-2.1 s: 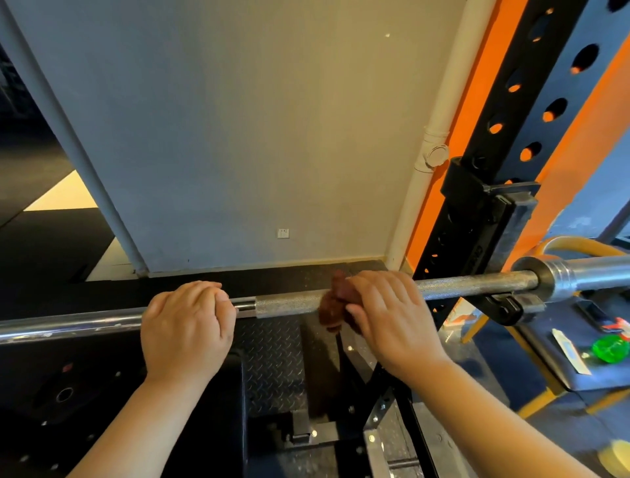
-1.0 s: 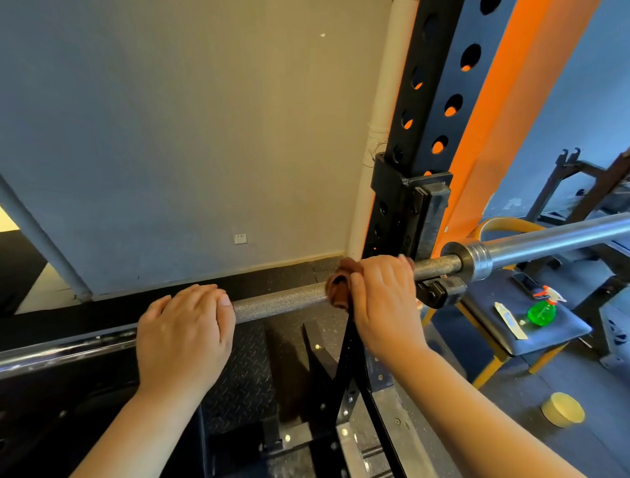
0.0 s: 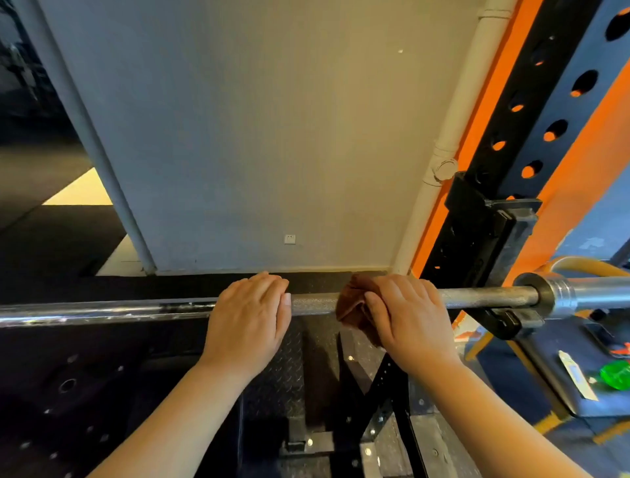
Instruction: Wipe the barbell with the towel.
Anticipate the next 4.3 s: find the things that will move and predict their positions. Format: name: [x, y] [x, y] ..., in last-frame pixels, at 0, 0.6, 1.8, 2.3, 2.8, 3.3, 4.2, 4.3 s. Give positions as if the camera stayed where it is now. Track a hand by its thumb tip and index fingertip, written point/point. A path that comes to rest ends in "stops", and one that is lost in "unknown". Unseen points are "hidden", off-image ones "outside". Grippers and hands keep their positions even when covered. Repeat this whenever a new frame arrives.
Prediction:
dark red-brown towel: [356, 304] [306, 302] [229, 309] [217, 311] [201, 296] [160, 310] [143, 311] [163, 307]
left hand: [284, 292]/[280, 287] [219, 303]/[223, 286] [201, 307]/[212, 283] [153, 316]/[156, 283] [232, 322]/[221, 281] [153, 301]/[160, 293] [128, 303]/[140, 294] [159, 300]/[168, 292]
right hand: [372, 291]/[371, 288] [318, 296]/[324, 290] [239, 313]/[247, 293] [228, 319]/[237, 291] [226, 296]/[227, 300] [221, 290]/[237, 302] [257, 278]/[279, 300] [251, 279]/[273, 300]

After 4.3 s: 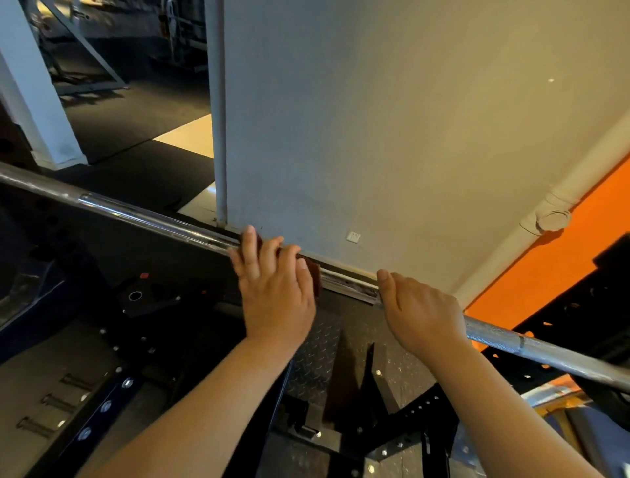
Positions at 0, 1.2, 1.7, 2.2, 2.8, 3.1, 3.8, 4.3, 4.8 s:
dark red-brown towel: [293, 266] [321, 278] [338, 283] [348, 283] [325, 276] [259, 261] [305, 278] [358, 292] [340, 286]
left hand: [297, 259]/[296, 254] [327, 268]/[326, 260] [351, 283]/[343, 264] [360, 284]/[357, 269] [337, 276]/[334, 263] [249, 245]/[255, 238] [299, 266]/[301, 251] [351, 289]/[344, 268] [338, 284]/[330, 261]
right hand: [379, 269]/[385, 295] [391, 274]/[388, 292] [377, 268]/[377, 270] [382, 274]/[380, 293] [380, 270]/[384, 290] [382, 272]/[386, 294] [398, 272]/[390, 290] [401, 291]/[383, 276] [393, 285]/[381, 267]

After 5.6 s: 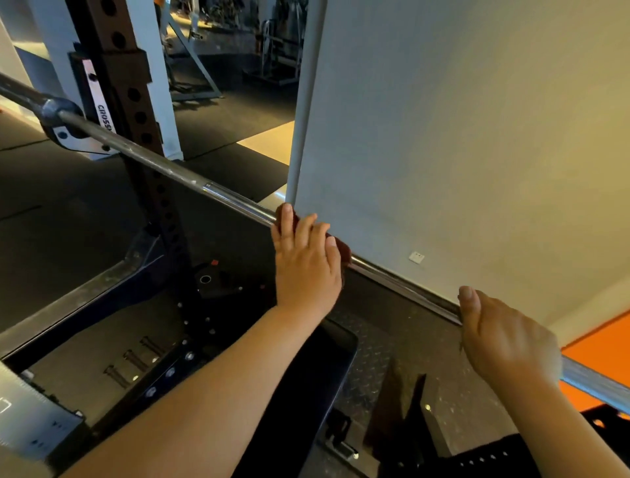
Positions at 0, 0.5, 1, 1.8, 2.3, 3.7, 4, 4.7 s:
dark red-brown towel: [317, 239] [320, 244] [310, 236] [324, 241] [326, 241] [303, 232] [322, 247] [241, 209]
left hand: [327, 235]/[325, 229] [316, 238]/[320, 226] [311, 231]/[309, 220] [317, 236]/[316, 223] [329, 237]/[322, 229] [302, 226]/[298, 217] [322, 247]/[321, 227] [230, 209]/[246, 190]
right hand: [468, 289]/[464, 306] [395, 254]/[399, 279] [387, 263]/[388, 271] [375, 256]/[375, 271] [364, 255]/[366, 274] [372, 261]/[369, 274] [375, 255]/[365, 270] [373, 228]/[387, 260]

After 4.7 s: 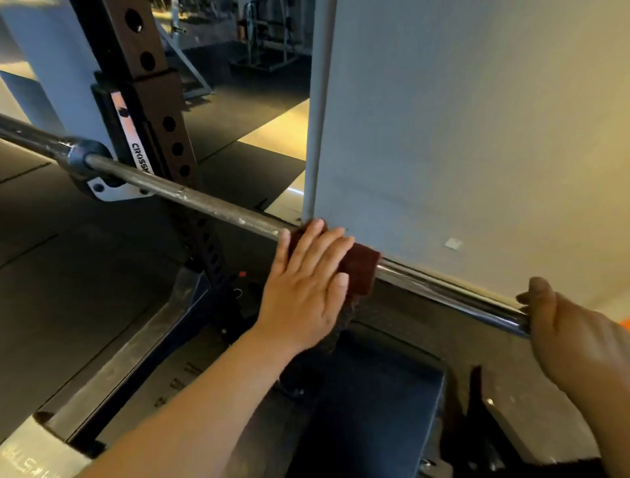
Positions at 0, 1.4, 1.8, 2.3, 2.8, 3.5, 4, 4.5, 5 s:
dark red-brown towel: [346, 263] [349, 258] [369, 262] [358, 258] [330, 251] [272, 227] [231, 210] [243, 218] [270, 227]
left hand: [338, 267]/[344, 235] [370, 269]/[374, 249] [400, 282]/[398, 255] [388, 272]/[382, 250] [345, 265]/[350, 233] [269, 222]/[272, 213] [238, 210]/[244, 204] [230, 211]/[240, 200] [276, 235]/[282, 217]
right hand: [538, 277]/[527, 300] [543, 288]/[535, 320] [552, 293]/[541, 325] [438, 269]/[446, 291] [411, 257]/[420, 283] [320, 232]/[325, 225] [320, 227]/[330, 228] [325, 224]/[337, 237] [323, 217]/[339, 249]

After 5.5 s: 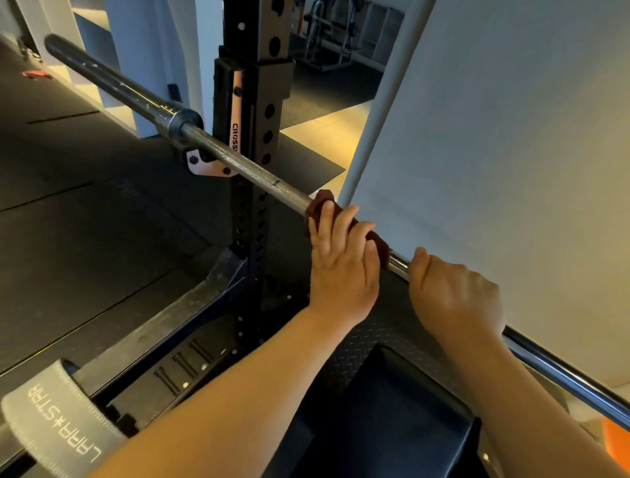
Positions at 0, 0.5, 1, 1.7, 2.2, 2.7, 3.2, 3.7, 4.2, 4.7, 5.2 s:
dark red-brown towel: [348, 232] [333, 220] [333, 226] [252, 173] [254, 174] [272, 188] [285, 194] [307, 209] [339, 229] [335, 233] [342, 236]
left hand: [365, 241]/[368, 230] [358, 236]/[349, 213] [365, 229]/[353, 231] [273, 172]/[277, 177] [274, 171]/[279, 176] [293, 192]/[302, 190] [308, 202]/[312, 200] [331, 209]/[326, 214] [375, 230]/[366, 236] [394, 238]/[377, 252] [403, 254]/[399, 247]
right hand: [426, 250]/[428, 284] [422, 259]/[422, 267] [405, 250]/[407, 244] [417, 245]/[414, 277] [419, 246]/[415, 276] [425, 252]/[420, 277] [422, 246]/[418, 277] [421, 248]/[416, 275] [417, 234]/[413, 264] [432, 242]/[428, 252] [455, 250]/[451, 258]

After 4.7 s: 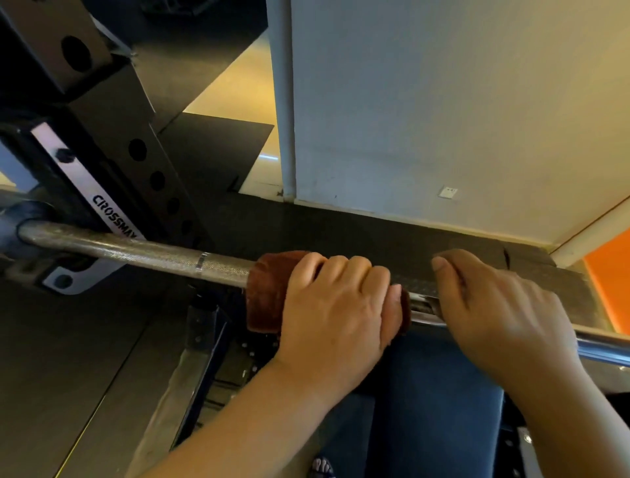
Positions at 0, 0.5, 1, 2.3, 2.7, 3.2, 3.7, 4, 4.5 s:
dark red-brown towel: [310, 294] [321, 295] [396, 306] [258, 281] [198, 271] [149, 265] [170, 266] [136, 257] [143, 254]
left hand: [390, 278]/[371, 289] [411, 296]/[395, 272] [467, 308]/[426, 299] [275, 278]/[275, 263] [231, 259]/[239, 255] [172, 254]/[193, 246] [195, 267]/[204, 248] [150, 243]/[169, 243] [167, 245]/[181, 241]
right hand: [438, 259]/[430, 259] [471, 257]/[464, 258] [517, 269]/[507, 273] [320, 238]/[327, 249] [315, 235]/[327, 246] [254, 229]/[276, 235] [247, 224]/[270, 248] [254, 226]/[270, 250] [259, 225]/[277, 250]

